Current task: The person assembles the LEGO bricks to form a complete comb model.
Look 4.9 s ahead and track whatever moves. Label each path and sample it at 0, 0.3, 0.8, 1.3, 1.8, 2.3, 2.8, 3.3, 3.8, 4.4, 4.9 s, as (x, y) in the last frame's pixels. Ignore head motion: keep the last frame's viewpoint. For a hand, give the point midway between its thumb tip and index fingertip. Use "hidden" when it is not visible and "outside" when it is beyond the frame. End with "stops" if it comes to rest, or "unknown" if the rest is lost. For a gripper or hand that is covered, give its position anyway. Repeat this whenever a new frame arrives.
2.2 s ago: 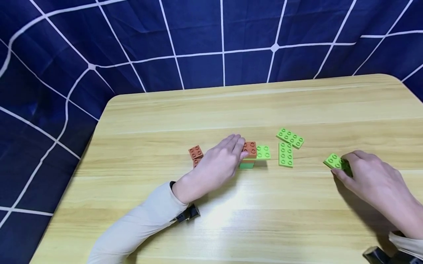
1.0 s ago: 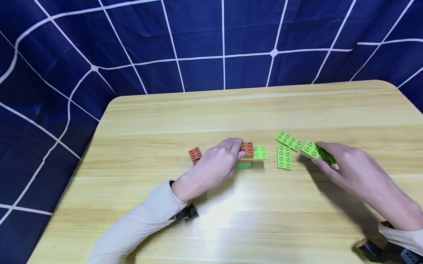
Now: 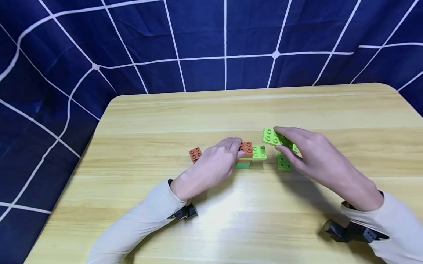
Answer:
lime green 2x4 LEGO plate: (278, 138) (268, 138) (261, 143) (255, 147) stops
right hand: (283, 139) (274, 139) (266, 144) (260, 148) (259, 148) (258, 148) (259, 147) (261, 144) (259, 141) stops

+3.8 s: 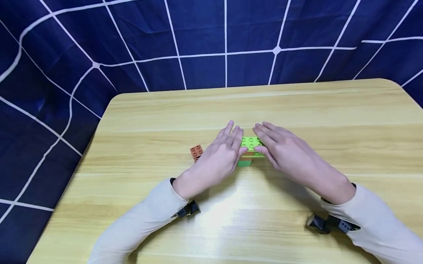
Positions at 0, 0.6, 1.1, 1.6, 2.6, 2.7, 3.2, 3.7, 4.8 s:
brown 2x2 LEGO brick: (196, 152) (196, 152) (196, 152) (196, 152) hidden hidden (199, 152) (203, 154) (220, 151)
left hand: (251, 140) (251, 140) (250, 140) (250, 139) (225, 147) (216, 148) (201, 151) (204, 156) (226, 154)

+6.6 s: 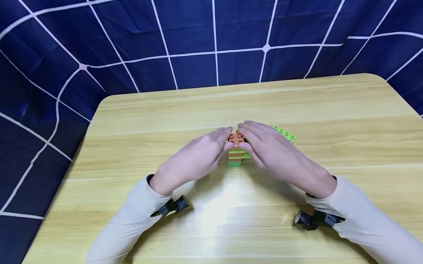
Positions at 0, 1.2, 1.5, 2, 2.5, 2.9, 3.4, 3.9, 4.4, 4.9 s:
right hand: (244, 138) (245, 138) (245, 138) (246, 139) (244, 140) (262, 128) (296, 134) (295, 135) (295, 135) (297, 126)

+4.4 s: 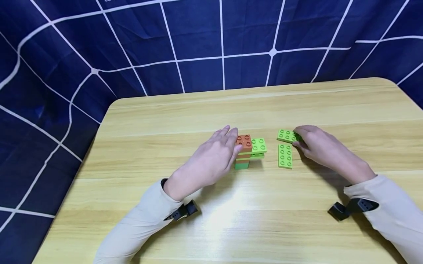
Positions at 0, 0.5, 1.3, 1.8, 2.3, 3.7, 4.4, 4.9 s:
lime green 2x4 LEGO plate: (290, 136) (291, 129) (285, 128) (278, 127) (267, 130) (252, 139) stops
right hand: (301, 138) (304, 129) (298, 128) (290, 128) (278, 130) (262, 139) stops

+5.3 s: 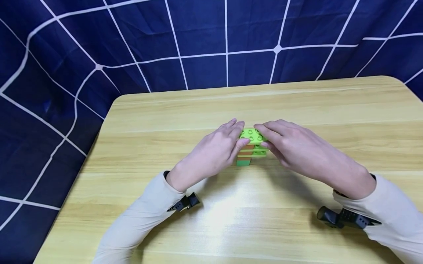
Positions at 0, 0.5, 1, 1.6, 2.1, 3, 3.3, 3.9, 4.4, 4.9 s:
brown 2x2 LEGO brick: hidden hidden hidden (207, 172) (205, 167) (205, 169) (207, 164) (211, 157) (213, 142) (223, 138)
left hand: (253, 133) (252, 134) (253, 134) (226, 151) (209, 167) (210, 174) (213, 168) (218, 158) (222, 143) (232, 139)

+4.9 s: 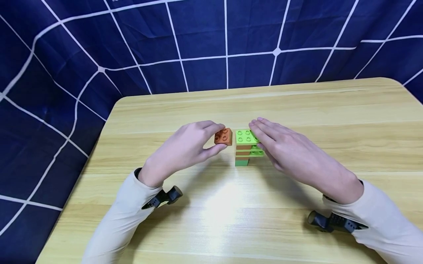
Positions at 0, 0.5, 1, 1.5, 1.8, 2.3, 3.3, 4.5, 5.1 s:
brown 2x2 LEGO brick: (223, 137) (232, 133) (240, 132) (242, 132) (245, 131) stops
left hand: (232, 139) (240, 135) (249, 134) (251, 135) (254, 134) (253, 133) (249, 128) stops
right hand: (262, 135) (264, 135) (264, 135) (263, 134) (263, 132) (263, 132) (255, 130) (254, 126) (253, 126)

